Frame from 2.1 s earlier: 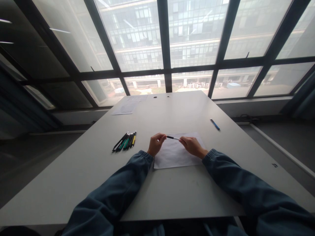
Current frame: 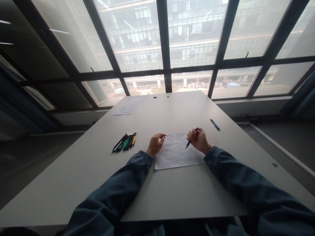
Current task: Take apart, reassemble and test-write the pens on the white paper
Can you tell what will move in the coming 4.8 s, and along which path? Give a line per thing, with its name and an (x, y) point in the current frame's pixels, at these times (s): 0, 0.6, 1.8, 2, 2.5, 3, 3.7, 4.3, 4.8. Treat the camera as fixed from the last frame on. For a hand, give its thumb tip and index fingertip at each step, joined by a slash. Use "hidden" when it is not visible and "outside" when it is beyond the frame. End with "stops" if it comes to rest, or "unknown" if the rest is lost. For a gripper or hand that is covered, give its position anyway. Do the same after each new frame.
white pen with black grip: (191, 139) (192, 139) (188, 136) (188, 135) (188, 134) (189, 134) (187, 134) (188, 131) (186, 131)
left hand: (163, 138)/(166, 137) (170, 145)/(172, 141) (172, 148)/(174, 140) stops
right hand: (195, 127)/(197, 134) (194, 128)/(189, 132) (180, 136)/(181, 137) (180, 136)/(182, 139) (181, 138)/(183, 140) (182, 135)/(184, 139) (188, 132)/(182, 132) (185, 135)/(184, 132) (185, 134)/(181, 132)

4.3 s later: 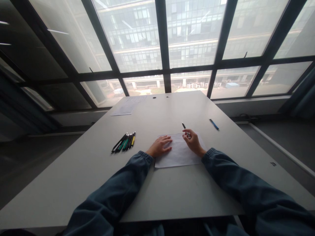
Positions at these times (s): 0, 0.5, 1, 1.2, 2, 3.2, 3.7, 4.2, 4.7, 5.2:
white pen with black grip: (187, 131) (185, 131) (204, 118) (217, 118) (216, 123) stops
right hand: (184, 135)/(183, 132) (184, 135)/(180, 132) (202, 120)/(203, 117) (216, 119)/(217, 118) (217, 124)/(219, 124) (219, 123)/(219, 125) (218, 124)/(217, 124) (217, 123)/(216, 124) (217, 123)/(217, 123) (214, 118)/(211, 117)

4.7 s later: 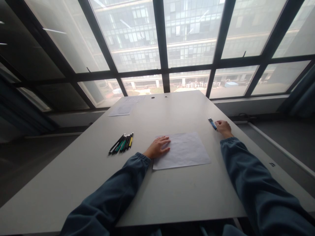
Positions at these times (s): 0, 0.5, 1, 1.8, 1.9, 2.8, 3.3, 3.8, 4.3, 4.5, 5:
right hand: (215, 123)/(216, 123) (212, 118)/(210, 117) (193, 131)/(190, 131) stops

